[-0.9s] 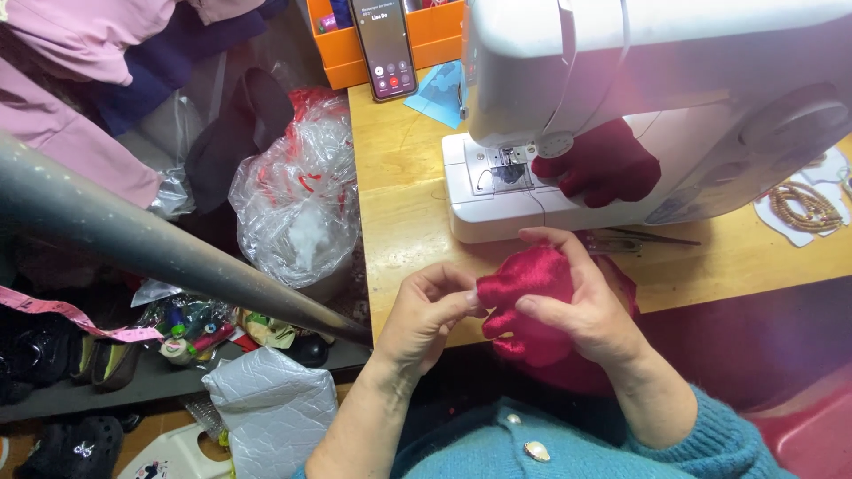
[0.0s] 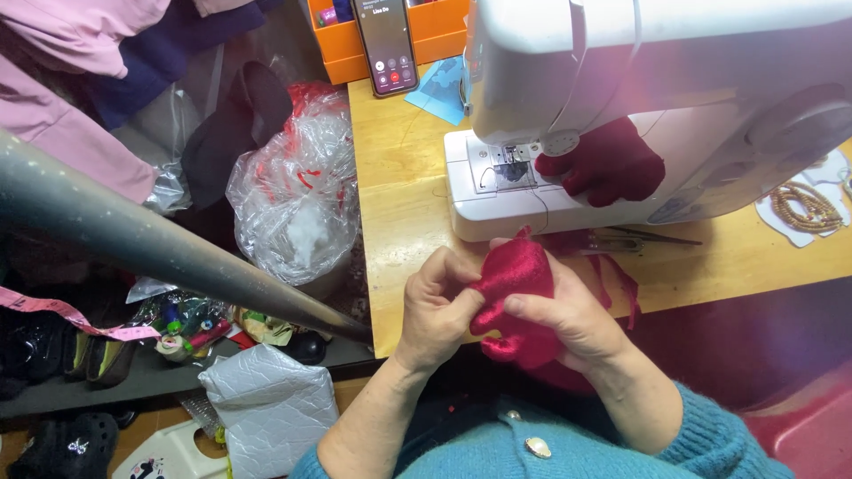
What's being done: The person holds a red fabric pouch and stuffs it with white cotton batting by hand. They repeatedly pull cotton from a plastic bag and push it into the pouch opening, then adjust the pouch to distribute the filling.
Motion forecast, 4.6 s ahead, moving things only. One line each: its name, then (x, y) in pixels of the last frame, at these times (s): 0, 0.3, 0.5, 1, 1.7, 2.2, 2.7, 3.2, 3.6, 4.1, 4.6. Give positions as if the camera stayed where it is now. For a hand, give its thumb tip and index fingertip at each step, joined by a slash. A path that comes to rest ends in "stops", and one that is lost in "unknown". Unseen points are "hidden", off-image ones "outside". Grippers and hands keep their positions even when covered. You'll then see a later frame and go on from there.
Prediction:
shiny red fabric pouch: (518, 301) (521, 297) (527, 291) (524, 285) (511, 286) (481, 281) (463, 249) (522, 272) (581, 256) (570, 286) (536, 276)
left hand: (492, 282)/(480, 279) (478, 268)/(483, 265) (458, 266)/(466, 251) (509, 288)/(509, 287) (476, 296)/(461, 251) (471, 292)/(462, 270) (440, 260)/(428, 235) (529, 302)/(511, 251) (599, 256)/(590, 227) (587, 271)/(563, 236) (487, 308)/(481, 262)
right hand: (499, 309)/(498, 251) (505, 300)/(503, 259) (506, 291)/(507, 252) (504, 280)/(514, 251) (512, 280)/(505, 242) (469, 293)/(479, 235) (455, 249)/(458, 202) (528, 283)/(522, 264) (605, 283)/(586, 241) (589, 308)/(571, 239) (559, 272)/(543, 226)

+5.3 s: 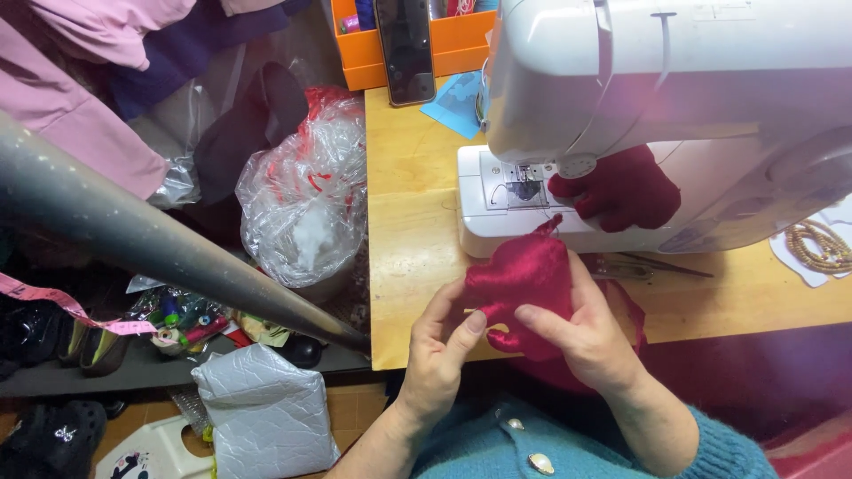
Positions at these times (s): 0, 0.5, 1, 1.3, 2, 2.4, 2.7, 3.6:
shiny red fabric pouch: (526, 291) (517, 289) (531, 283) (516, 277) (458, 299) (450, 305) (450, 305) (470, 302)
dark red stuffed fabric pouch: (619, 189) (619, 189) (619, 189) (619, 189) (609, 193) (629, 217) (713, 286) (798, 280)
left hand: (483, 315)/(487, 276) (484, 293)/(477, 277) (509, 296)/(524, 279) (490, 274)/(478, 272) (431, 259)/(422, 260) (422, 259)/(407, 241) (429, 265)/(426, 251) (466, 296)/(475, 265)
right hand: (521, 308)/(525, 255) (498, 312)/(513, 258) (501, 308)/(506, 267) (489, 316)/(503, 253) (597, 223)/(624, 174) (635, 245)/(641, 190) (697, 319)/(746, 279) (616, 337)/(629, 306)

